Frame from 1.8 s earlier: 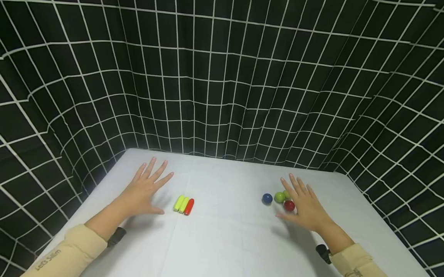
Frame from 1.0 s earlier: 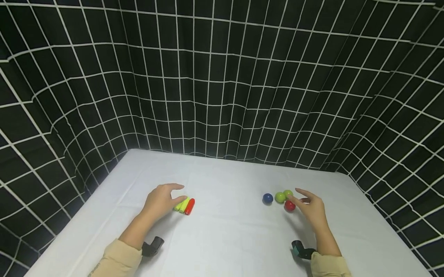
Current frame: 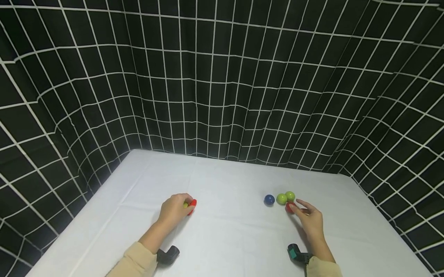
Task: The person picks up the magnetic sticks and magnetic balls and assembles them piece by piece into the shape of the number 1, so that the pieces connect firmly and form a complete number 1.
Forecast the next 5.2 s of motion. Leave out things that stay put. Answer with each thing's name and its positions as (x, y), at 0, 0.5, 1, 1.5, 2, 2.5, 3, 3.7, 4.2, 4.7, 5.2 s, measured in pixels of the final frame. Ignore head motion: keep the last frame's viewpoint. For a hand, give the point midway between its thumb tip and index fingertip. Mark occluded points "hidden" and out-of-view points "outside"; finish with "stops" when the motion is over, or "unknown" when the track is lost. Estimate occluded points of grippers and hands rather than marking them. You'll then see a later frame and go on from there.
red magnetic stick: (191, 206) (193, 205) (195, 207) (205, 197) (218, 202) (229, 204) (232, 212) stops
left hand: (197, 206) (197, 208) (200, 210) (211, 200) (223, 202) (234, 205) (238, 212) stops

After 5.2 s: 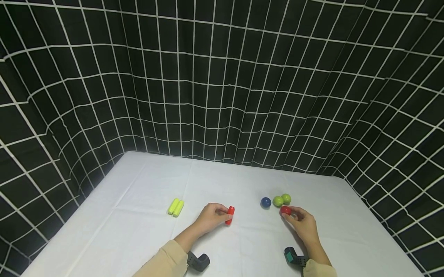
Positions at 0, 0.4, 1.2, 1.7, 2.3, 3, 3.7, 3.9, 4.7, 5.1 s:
red magnetic ball: (285, 211) (285, 209) (278, 204) (266, 200) (249, 195) (237, 195) (235, 197) (235, 198) stops
right hand: (291, 211) (292, 210) (285, 204) (273, 199) (256, 196) (243, 195) (241, 198) (241, 198) (239, 201) (239, 201)

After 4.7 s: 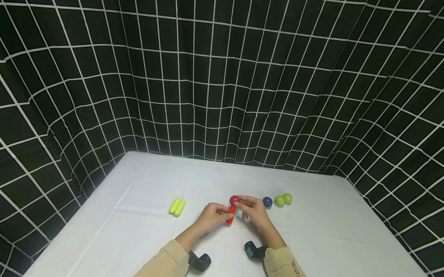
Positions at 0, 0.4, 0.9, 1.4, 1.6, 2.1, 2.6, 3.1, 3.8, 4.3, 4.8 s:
right hand: (240, 201) (240, 200) (241, 199) (251, 198) (255, 198) (269, 196) (282, 195) (285, 197) (284, 200) (284, 202) (283, 205)

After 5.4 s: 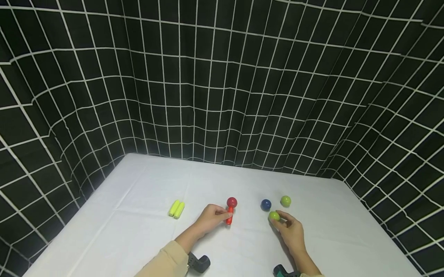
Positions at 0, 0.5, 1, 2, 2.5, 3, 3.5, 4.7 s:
green magnetic ball: (274, 217) (267, 220) (254, 223) (235, 230) (230, 229) (229, 228) (228, 226) (228, 224)
right hand: (279, 216) (273, 220) (259, 223) (239, 230) (234, 231) (232, 230) (232, 228) (232, 226)

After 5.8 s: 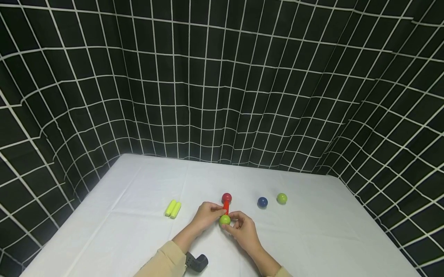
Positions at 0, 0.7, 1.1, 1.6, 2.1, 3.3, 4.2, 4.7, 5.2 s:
left hand: (230, 212) (228, 211) (225, 212) (212, 209) (201, 205) (182, 205) (184, 211) (183, 213) (187, 213)

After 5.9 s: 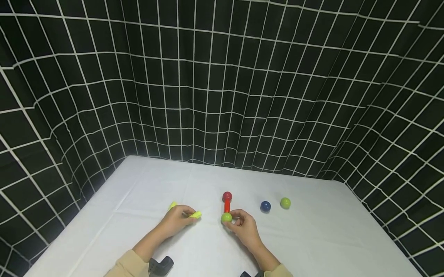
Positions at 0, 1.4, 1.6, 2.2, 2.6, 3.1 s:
yellow magnetic stick: (195, 215) (215, 229) (216, 229) (218, 230) (223, 233) (223, 233)
left hand: (201, 217) (220, 228) (222, 229) (223, 230) (228, 233) (229, 233)

